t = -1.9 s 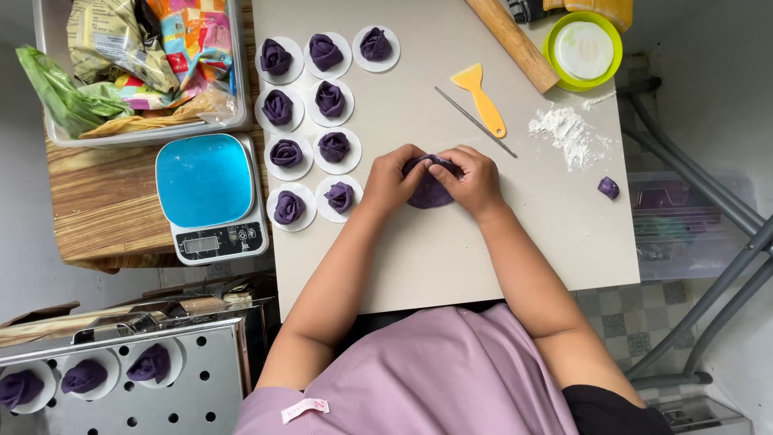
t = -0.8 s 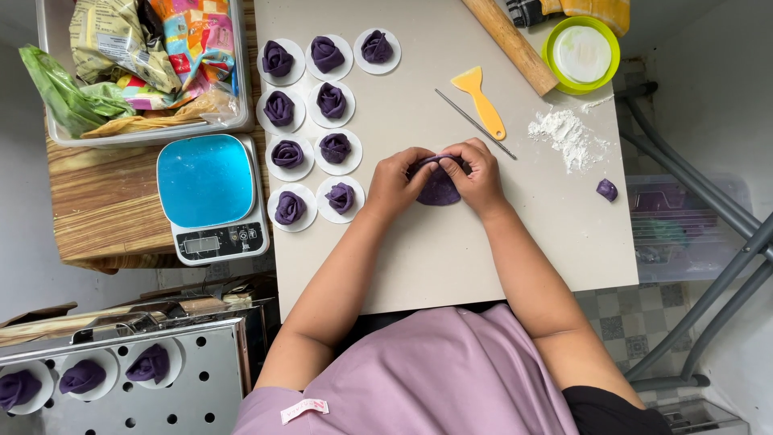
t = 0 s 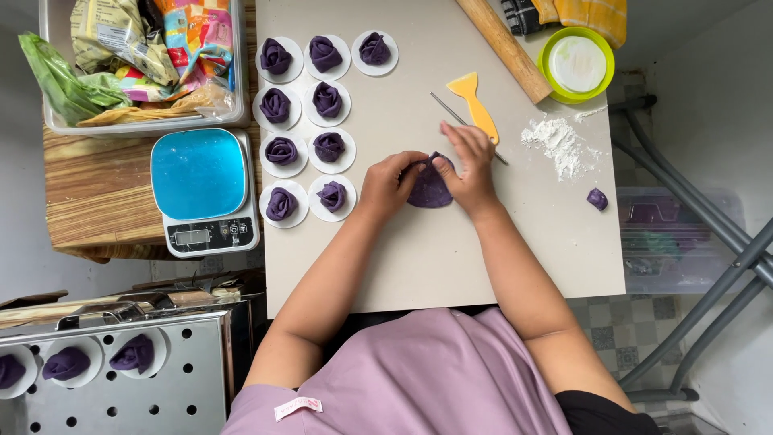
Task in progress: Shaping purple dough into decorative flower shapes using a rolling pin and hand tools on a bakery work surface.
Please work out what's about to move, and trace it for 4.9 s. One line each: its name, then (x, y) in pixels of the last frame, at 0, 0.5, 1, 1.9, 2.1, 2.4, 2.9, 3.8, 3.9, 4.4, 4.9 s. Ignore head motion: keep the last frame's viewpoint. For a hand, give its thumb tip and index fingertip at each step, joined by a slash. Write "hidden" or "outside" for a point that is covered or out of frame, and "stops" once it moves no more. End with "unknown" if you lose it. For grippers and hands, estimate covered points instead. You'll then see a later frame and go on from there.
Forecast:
flat purple dough disc: (430, 181) (436, 180) (434, 180) (435, 179) (437, 180) (437, 178) (434, 180) (425, 176) (426, 176) (418, 198) (426, 182)
right hand: (434, 157)/(442, 125) (464, 159)/(462, 157) (624, 373)/(632, 429) outside/(628, 433) outside (490, 186)/(498, 190) (433, 154)/(437, 154) (426, 154)/(427, 157) (433, 152)/(434, 160) (415, 173)/(417, 157) (421, 164)/(428, 148)

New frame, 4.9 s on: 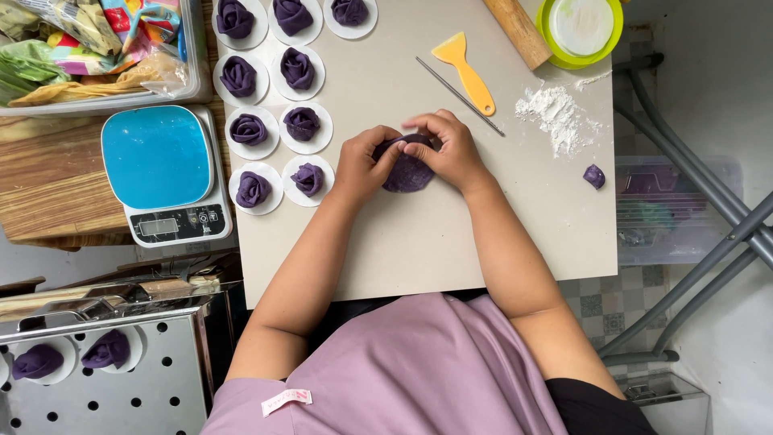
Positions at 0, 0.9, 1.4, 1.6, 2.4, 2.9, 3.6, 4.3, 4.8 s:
flat purple dough disc: (407, 166) (408, 160) (409, 151) (411, 154) (410, 157) (400, 168) (412, 157) (407, 165) (400, 148)
right hand: (401, 146)/(409, 127) (405, 137)/(408, 144) (412, 130)/(416, 137) (414, 131)/(416, 141) (421, 131)/(427, 148) (404, 159)/(402, 129) (411, 141)/(425, 143) (406, 141)/(416, 157) (408, 150)/(419, 153)

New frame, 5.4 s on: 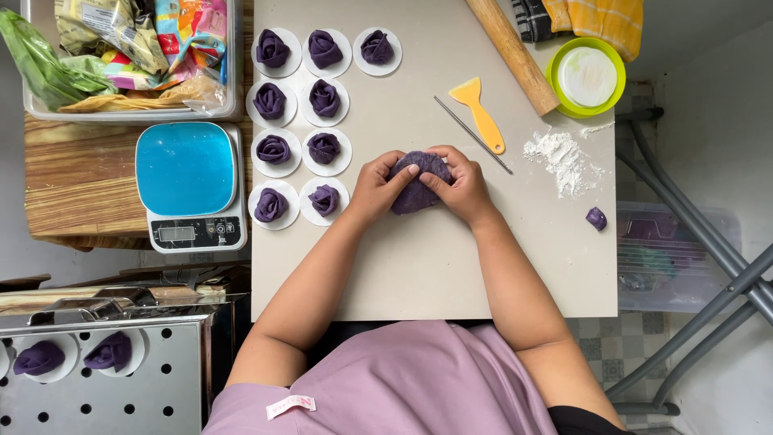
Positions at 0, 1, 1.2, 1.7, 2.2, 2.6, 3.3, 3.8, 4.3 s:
right hand: (424, 175)/(432, 165) (433, 163)/(434, 170) (424, 171)/(433, 177) (431, 174)/(439, 183) (424, 167)/(425, 171) (421, 170)/(426, 162) (430, 169)/(433, 177) (424, 169)/(423, 179) (425, 163)/(426, 174)

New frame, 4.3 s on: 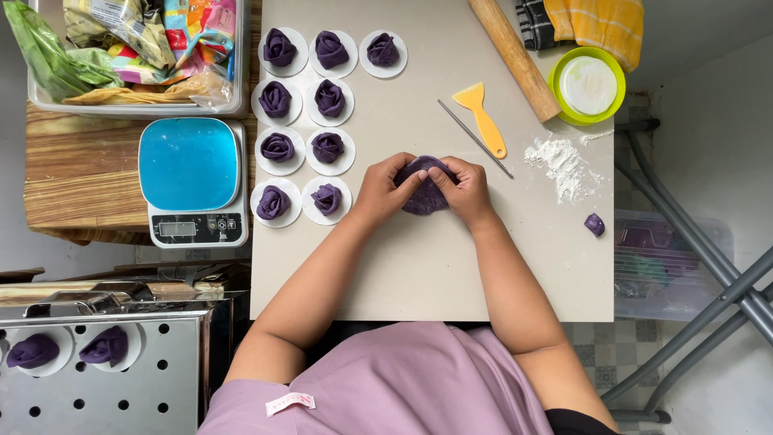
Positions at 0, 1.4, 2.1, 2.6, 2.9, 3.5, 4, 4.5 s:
flat purple dough disc: (425, 186) (438, 176) (424, 189) (417, 190) stops
left hand: (424, 172)/(422, 169) (424, 183)/(420, 179) (424, 180)/(423, 183) (410, 165)/(403, 138) (445, 202)/(440, 154) (449, 203)/(439, 152) (455, 209)/(436, 141) (456, 214)/(436, 143)
right hand: (429, 165)/(429, 176) (459, 160)/(452, 178) (428, 172)/(427, 166) (442, 157)/(445, 156) (436, 158)/(439, 157) (444, 152)/(442, 150) (436, 156)/(438, 153) (437, 156)/(437, 154)

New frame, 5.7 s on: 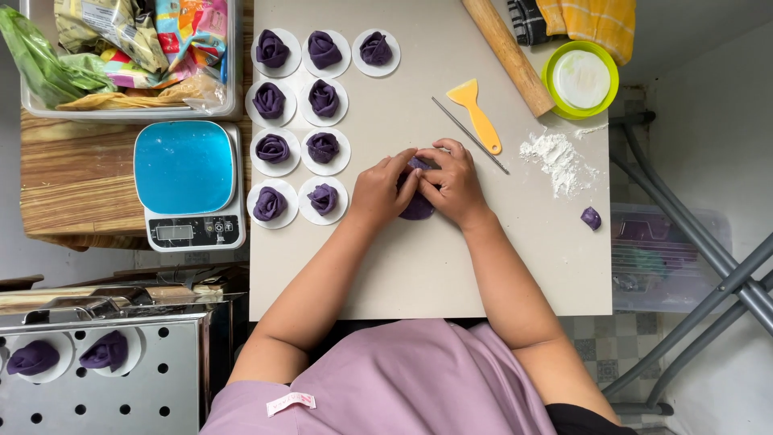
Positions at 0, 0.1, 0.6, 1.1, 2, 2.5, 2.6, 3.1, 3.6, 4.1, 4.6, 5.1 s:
left hand: (417, 172)/(415, 152) (416, 173)/(415, 155) (412, 174)/(413, 155) (408, 173)/(411, 158) (406, 171)/(405, 146) (390, 158)/(381, 124) (388, 156)/(382, 124) (387, 154)/(383, 126) (405, 169)/(391, 127) (376, 155)/(378, 127) (367, 148)/(377, 126) (366, 148)/(375, 126)
right hand: (414, 172)/(418, 183) (414, 172)/(417, 178) (415, 169)/(414, 170) (417, 166)/(422, 175) (429, 177)/(434, 188) (385, 202)/(396, 163) (383, 206)/(397, 162) (387, 200)/(406, 161) (391, 194)/(405, 157) (378, 210)/(388, 160) (376, 209)/(379, 168) (378, 205)/(389, 162)

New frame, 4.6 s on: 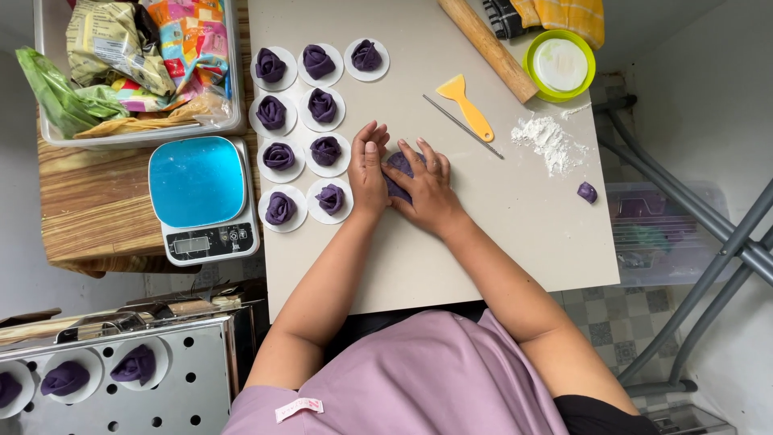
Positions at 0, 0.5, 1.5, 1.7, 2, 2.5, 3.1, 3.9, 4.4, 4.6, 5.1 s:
right hand: (382, 203)/(380, 165) (383, 199)/(389, 158) (384, 195)/(404, 151) (384, 195)/(403, 149) (381, 200)/(396, 149) (382, 205)/(387, 155) (381, 213)/(379, 167) (381, 219)/(383, 186) (380, 221)/(386, 192) (381, 216)/(387, 192) (390, 198)/(395, 182)

